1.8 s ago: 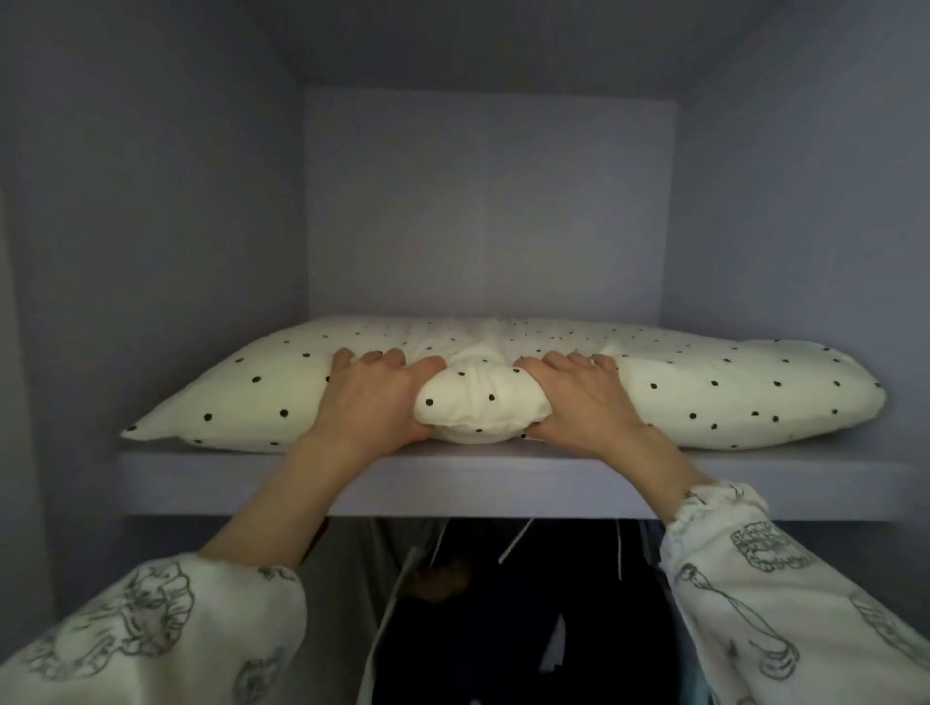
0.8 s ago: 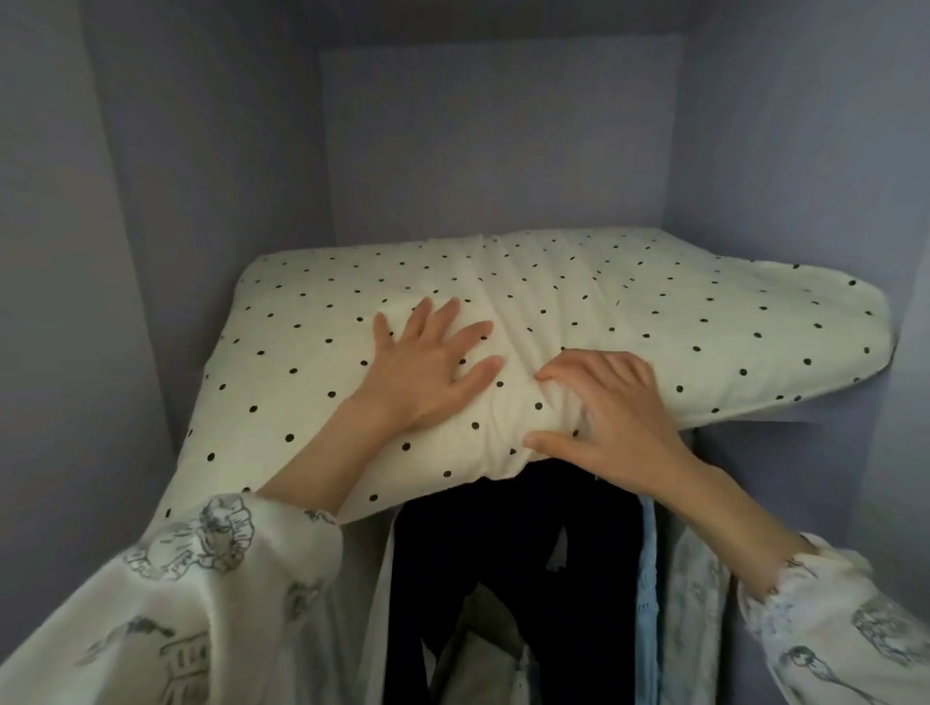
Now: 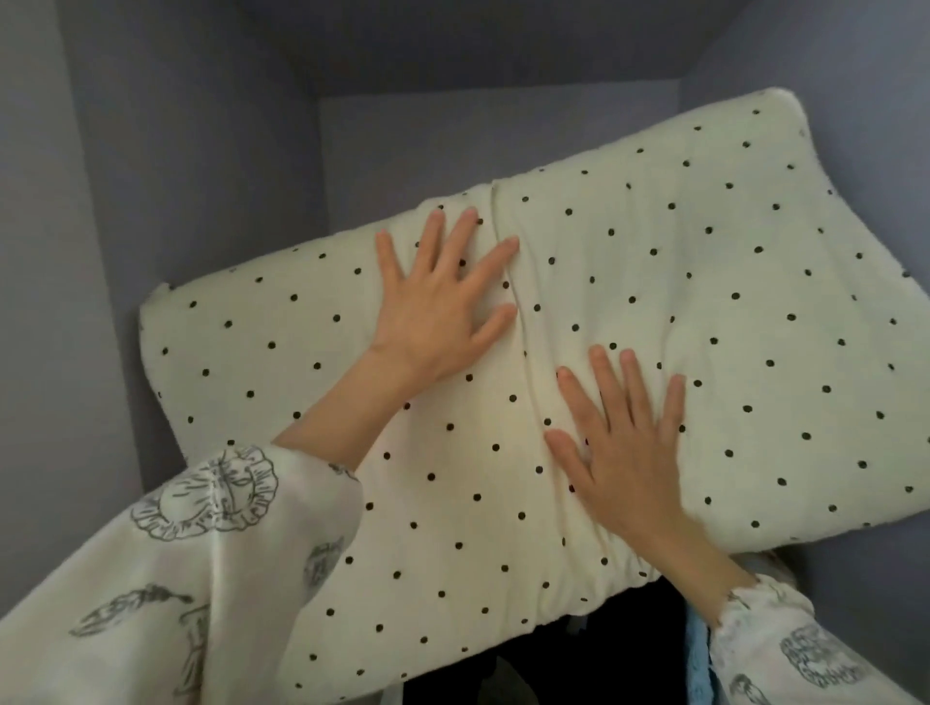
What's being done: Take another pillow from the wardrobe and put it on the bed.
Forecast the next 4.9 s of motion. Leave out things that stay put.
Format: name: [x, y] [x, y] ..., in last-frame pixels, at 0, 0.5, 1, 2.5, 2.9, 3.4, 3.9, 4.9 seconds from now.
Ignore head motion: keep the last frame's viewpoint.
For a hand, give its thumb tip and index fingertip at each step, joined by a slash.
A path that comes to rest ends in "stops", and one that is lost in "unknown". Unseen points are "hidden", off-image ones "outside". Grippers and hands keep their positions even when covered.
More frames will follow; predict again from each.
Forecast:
cream polka-dot pillow: [530, 400] [530, 404] [562, 437] [567, 537] [544, 635] outside hidden hidden
left hand: [509, 302]/[505, 235] [481, 335]/[451, 258] [454, 479]/[378, 413] [438, 393]/[362, 333] [405, 473]/[305, 399] outside unknown
right hand: [552, 421]/[566, 364] [554, 443]/[565, 384] [548, 467]/[534, 412] [688, 447]/[763, 372] [661, 503]/[749, 423] outside unknown

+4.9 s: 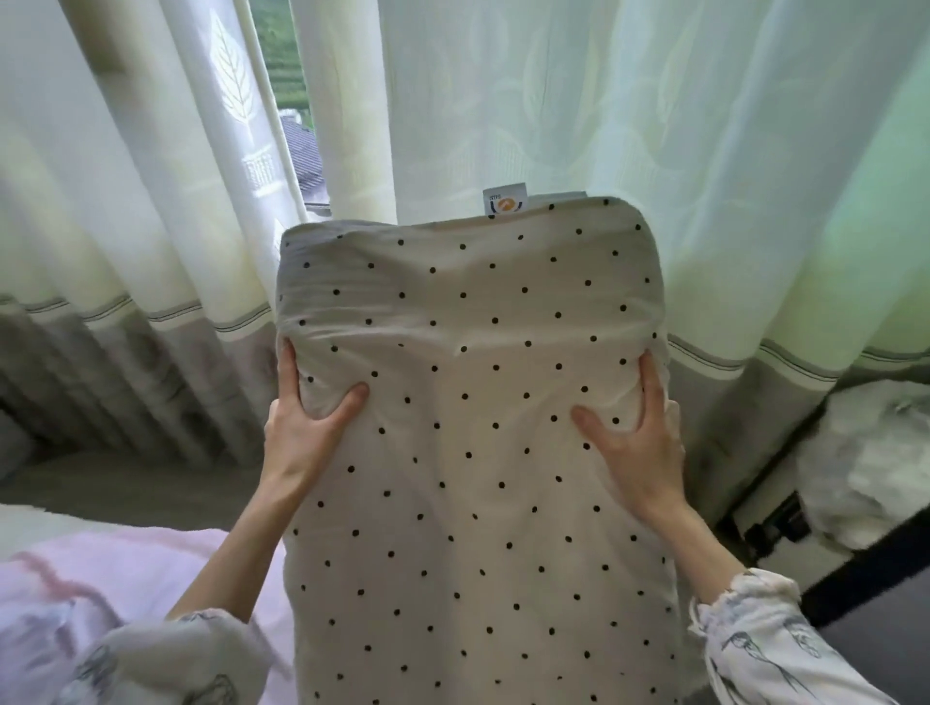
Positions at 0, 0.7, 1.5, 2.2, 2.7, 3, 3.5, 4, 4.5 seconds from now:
cream polka-dot pillow: [477, 494] [397, 345] [192, 302] outside outside outside outside outside outside
left hand: [365, 381]/[275, 326] [289, 312]/[201, 304] [63, 297]/outside outside outside outside outside outside outside
right hand: [575, 404]/[648, 342] [425, 279]/[445, 234] [195, 249]/[194, 213] outside outside outside outside outside outside

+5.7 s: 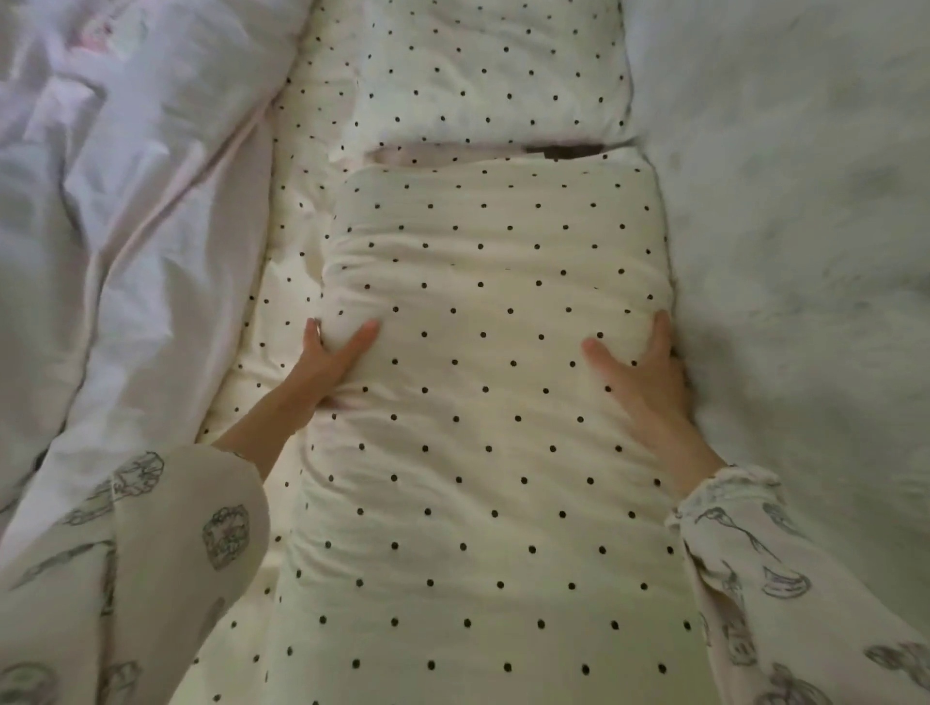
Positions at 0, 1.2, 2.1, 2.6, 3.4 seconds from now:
cream polka-dot pillow: [491, 407] [488, 429] [495, 499] [501, 483] [504, 486]
left hand: [376, 321]/[320, 313] [338, 580]/[283, 535] [323, 681]/[276, 613] [322, 660]/[270, 607] [478, 612]/[464, 532]
right hand: [590, 339]/[662, 311] [646, 635]/[702, 585] outside/[727, 673] [650, 702]/[713, 676] [567, 644]/[592, 574]

